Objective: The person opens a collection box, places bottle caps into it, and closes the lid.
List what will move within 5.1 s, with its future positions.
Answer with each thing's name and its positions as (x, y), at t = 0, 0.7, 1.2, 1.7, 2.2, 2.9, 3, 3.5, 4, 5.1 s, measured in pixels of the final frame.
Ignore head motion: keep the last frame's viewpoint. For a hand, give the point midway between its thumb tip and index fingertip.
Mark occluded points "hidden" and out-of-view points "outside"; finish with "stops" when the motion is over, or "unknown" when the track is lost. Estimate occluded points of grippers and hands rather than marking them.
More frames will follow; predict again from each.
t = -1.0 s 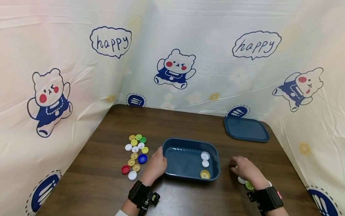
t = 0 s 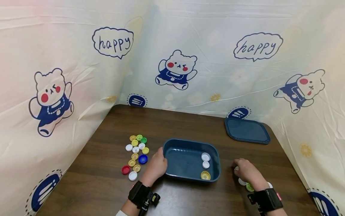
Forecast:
white bottle cap: (237, 170) (230, 161) (214, 156) (201, 155) (197, 160) stops
right hand: (230, 170) (223, 163) (208, 157) (194, 156) (189, 153) (199, 152) (202, 152) (217, 156) (234, 164) (239, 170)

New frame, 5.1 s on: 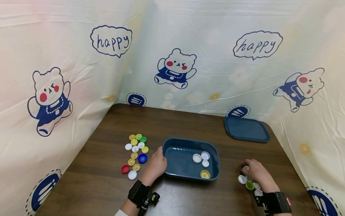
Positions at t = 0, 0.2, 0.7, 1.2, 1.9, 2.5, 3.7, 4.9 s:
white bottle cap: (246, 169) (246, 169) (245, 167) (235, 158) (210, 157) (198, 165) stops
right hand: (238, 168) (239, 169) (239, 167) (227, 159) (202, 158) (190, 167) (215, 158) (248, 174)

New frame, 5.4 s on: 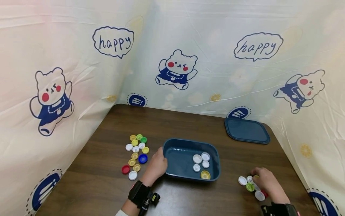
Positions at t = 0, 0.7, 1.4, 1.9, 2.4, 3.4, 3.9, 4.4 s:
yellow bottle cap: hidden (257, 174) (230, 155) (200, 153) (188, 163) (189, 166) stops
right hand: (248, 177) (249, 175) (222, 156) (192, 155) (181, 162) (206, 157) (239, 165) (256, 180)

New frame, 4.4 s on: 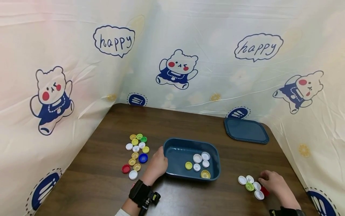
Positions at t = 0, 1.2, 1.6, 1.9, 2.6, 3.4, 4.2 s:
white bottle cap: hidden hidden (250, 165) (228, 156) (192, 152) (186, 156) (186, 156)

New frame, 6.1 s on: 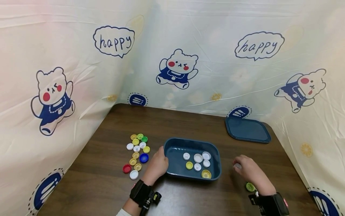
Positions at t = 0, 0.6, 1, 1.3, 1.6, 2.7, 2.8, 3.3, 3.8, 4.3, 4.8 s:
white bottle cap: (237, 167) (214, 151) (195, 149) (183, 152) (181, 157) (180, 161) stops
right hand: (228, 167) (205, 152) (186, 151) (176, 155) (173, 156) (201, 153) (207, 154) (236, 171) (242, 176) (243, 178) (241, 173)

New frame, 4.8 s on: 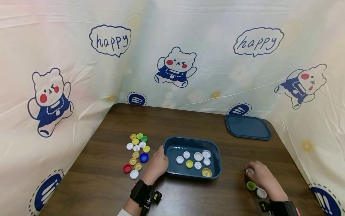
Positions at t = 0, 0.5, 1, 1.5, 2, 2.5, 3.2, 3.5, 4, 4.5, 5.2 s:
white bottle cap: (250, 172) (243, 163) (231, 154) (219, 150) (212, 149) (206, 154) stops
right hand: (241, 171) (234, 163) (222, 155) (210, 150) (203, 150) (202, 150) (208, 151) (215, 153) (230, 164) (238, 174) (240, 182)

